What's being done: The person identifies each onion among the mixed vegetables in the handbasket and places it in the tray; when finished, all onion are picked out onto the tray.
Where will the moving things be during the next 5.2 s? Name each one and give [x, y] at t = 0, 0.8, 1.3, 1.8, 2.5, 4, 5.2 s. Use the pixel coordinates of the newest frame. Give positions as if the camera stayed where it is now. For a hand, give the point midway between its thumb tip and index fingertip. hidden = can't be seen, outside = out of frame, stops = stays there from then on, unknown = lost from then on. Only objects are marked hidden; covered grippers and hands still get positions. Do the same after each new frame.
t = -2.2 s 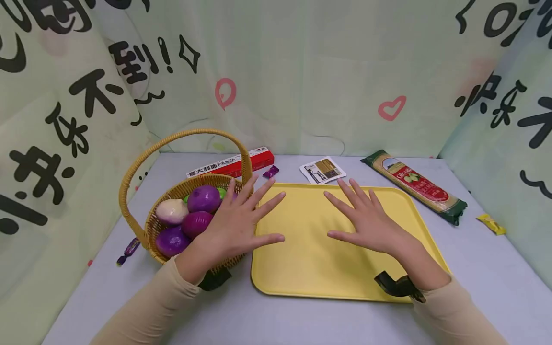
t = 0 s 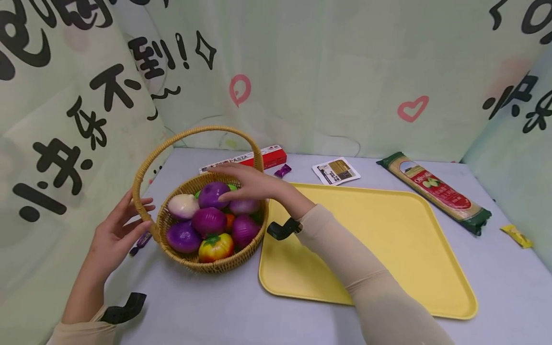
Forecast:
violet onion: [214, 196] [213, 196] [213, 196] [213, 192] [215, 186] [259, 189] [290, 188]
right hand: [223, 185] [218, 195] [218, 195] [218, 191] [220, 185] [265, 189] [298, 187]

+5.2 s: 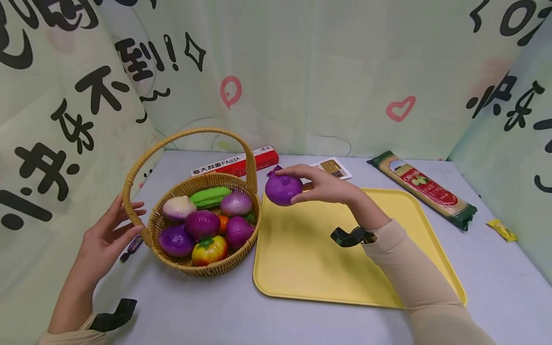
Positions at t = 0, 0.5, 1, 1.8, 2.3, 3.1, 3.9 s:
violet onion: [283, 189] [286, 191] [288, 191] [289, 195] [290, 198] [288, 204] [289, 204]
right hand: [290, 188] [293, 190] [295, 190] [295, 193] [297, 196] [295, 200] [300, 199]

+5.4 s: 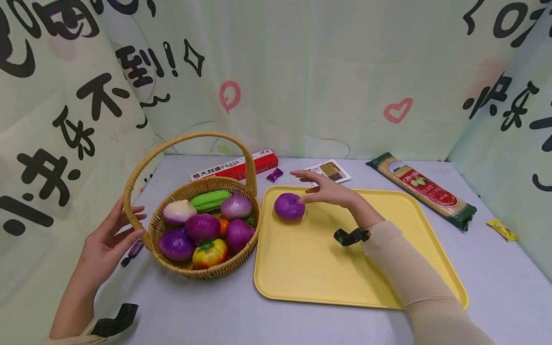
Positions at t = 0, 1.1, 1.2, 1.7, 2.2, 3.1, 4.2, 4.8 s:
right hand: [302, 186] [283, 190] [280, 191] [262, 199] [239, 206] [216, 209] [203, 228] [206, 231]

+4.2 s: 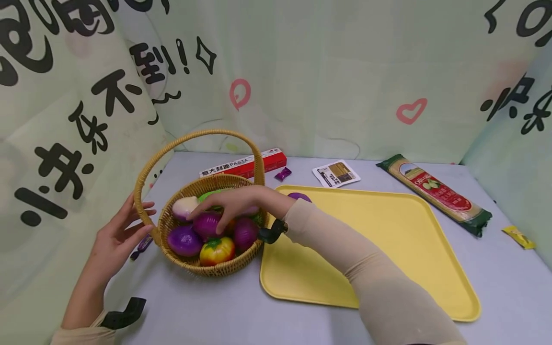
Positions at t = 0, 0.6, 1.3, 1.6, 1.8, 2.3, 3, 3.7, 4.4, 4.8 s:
magenta onion: [208, 224] [209, 224] [212, 215] [216, 205] [219, 196] [236, 193] [263, 190] [279, 187] [308, 182] [316, 185]
right hand: [211, 226] [214, 229] [217, 218] [220, 207] [225, 198] [241, 194] [270, 190] [285, 187] [313, 181] [321, 184]

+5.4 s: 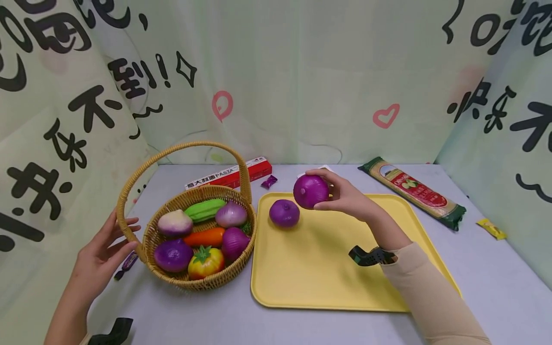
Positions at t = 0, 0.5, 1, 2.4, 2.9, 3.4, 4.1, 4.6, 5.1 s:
magenta onion: [310, 192] [328, 195] [330, 199] [328, 211] stops
right hand: [316, 191] [333, 192] [335, 197] [335, 210] [336, 208] [337, 206] [339, 206] [342, 203] [344, 193]

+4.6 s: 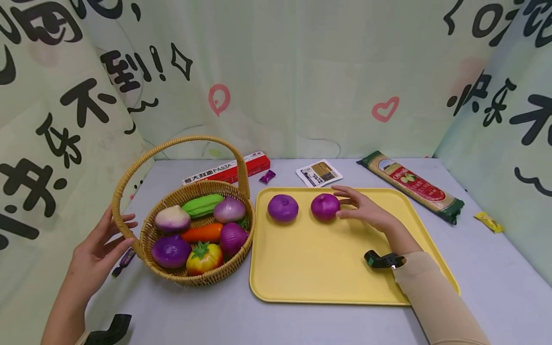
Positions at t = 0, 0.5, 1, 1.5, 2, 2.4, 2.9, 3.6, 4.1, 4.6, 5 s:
right hand: [340, 199] [342, 189] [334, 184] [303, 186] [280, 188] [263, 190] [234, 196] [192, 194] [180, 201] [182, 211] [177, 215]

